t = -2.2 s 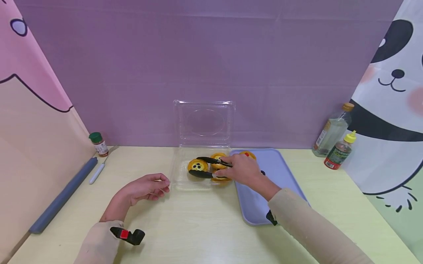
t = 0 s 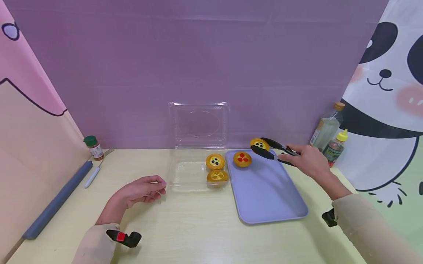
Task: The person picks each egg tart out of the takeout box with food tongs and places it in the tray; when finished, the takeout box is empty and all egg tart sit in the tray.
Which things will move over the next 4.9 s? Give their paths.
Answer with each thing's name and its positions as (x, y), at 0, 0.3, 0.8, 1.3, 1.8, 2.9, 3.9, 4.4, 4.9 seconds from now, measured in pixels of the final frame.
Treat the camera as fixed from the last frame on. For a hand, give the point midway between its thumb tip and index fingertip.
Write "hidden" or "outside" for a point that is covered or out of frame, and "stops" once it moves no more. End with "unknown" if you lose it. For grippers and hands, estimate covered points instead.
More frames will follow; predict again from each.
black food tongs: (278, 153) (281, 156) (281, 160) (280, 161) (280, 161) (280, 161) (280, 161) (280, 160) (279, 156)
egg tart with dark berries: (259, 146) (264, 150) (264, 156) stops
right hand: (274, 150) (277, 153) (276, 158) (274, 158) (274, 159) (275, 160) (275, 159) (275, 158) (274, 153)

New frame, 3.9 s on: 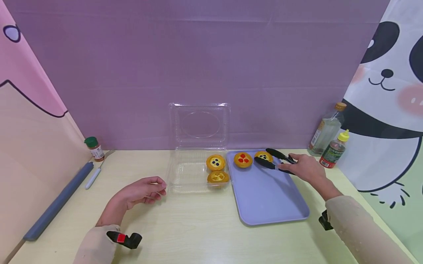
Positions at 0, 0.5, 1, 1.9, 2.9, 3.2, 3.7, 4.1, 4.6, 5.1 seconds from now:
black food tongs: (281, 161) (281, 160) (280, 156) (247, 163) (227, 162) (225, 163) stops
right hand: (276, 160) (276, 159) (275, 154) (245, 161) (222, 160) (219, 161) stops

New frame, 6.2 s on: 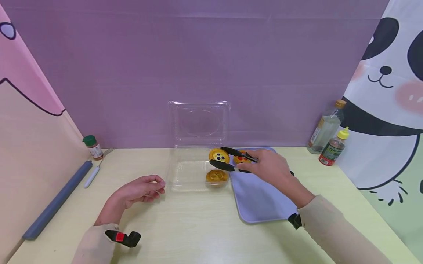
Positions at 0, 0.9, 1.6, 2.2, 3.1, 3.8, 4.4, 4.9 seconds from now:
black food tongs: (238, 161) (271, 170) (272, 182) (270, 182) (269, 180) (268, 164) (231, 166) (230, 171)
egg tart with dark berries: (219, 157) (250, 164) (252, 176) (249, 177) stops
right hand: (234, 158) (268, 167) (267, 179) (265, 179) (264, 178) (265, 162) (228, 167) (226, 170)

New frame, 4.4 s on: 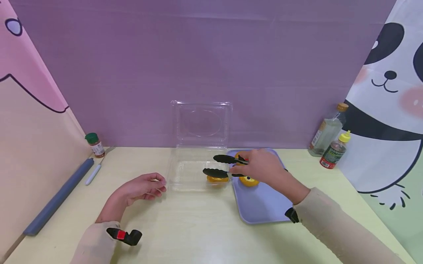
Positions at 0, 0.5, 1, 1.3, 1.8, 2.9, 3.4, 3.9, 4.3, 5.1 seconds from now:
black food tongs: (232, 167) (231, 172) (230, 172) (229, 172) (222, 165) (228, 169) (227, 168) (228, 165) (232, 163) (256, 164)
egg tart with yellow fruit: (217, 177) (217, 177) (217, 177) (218, 174) (211, 171) (212, 169) (211, 168) (211, 164) (214, 160) (234, 159)
right hand: (229, 167) (227, 171) (227, 172) (227, 172) (218, 162) (221, 164) (222, 163) (224, 162) (228, 163) (254, 165)

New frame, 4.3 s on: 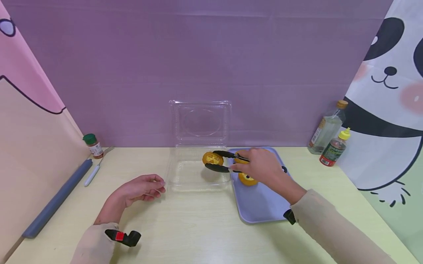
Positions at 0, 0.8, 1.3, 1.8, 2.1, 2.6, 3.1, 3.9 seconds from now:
black food tongs: (231, 162) (255, 163) (281, 169) (290, 172) (292, 175) (293, 181) stops
egg tart with yellow fruit: (213, 160) (233, 158) (258, 160) (266, 164) (269, 167) (273, 173) stops
right hand: (227, 162) (253, 163) (278, 169) (286, 172) (288, 175) (288, 180) stops

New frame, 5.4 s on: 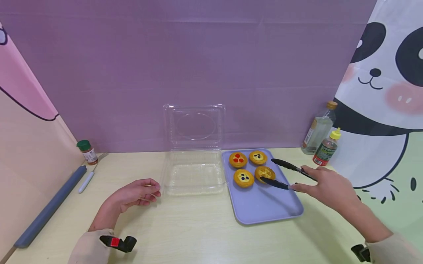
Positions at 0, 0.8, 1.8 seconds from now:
black food tongs: (293, 177) (315, 181) (319, 185)
right hand: (289, 176) (315, 176) (319, 183)

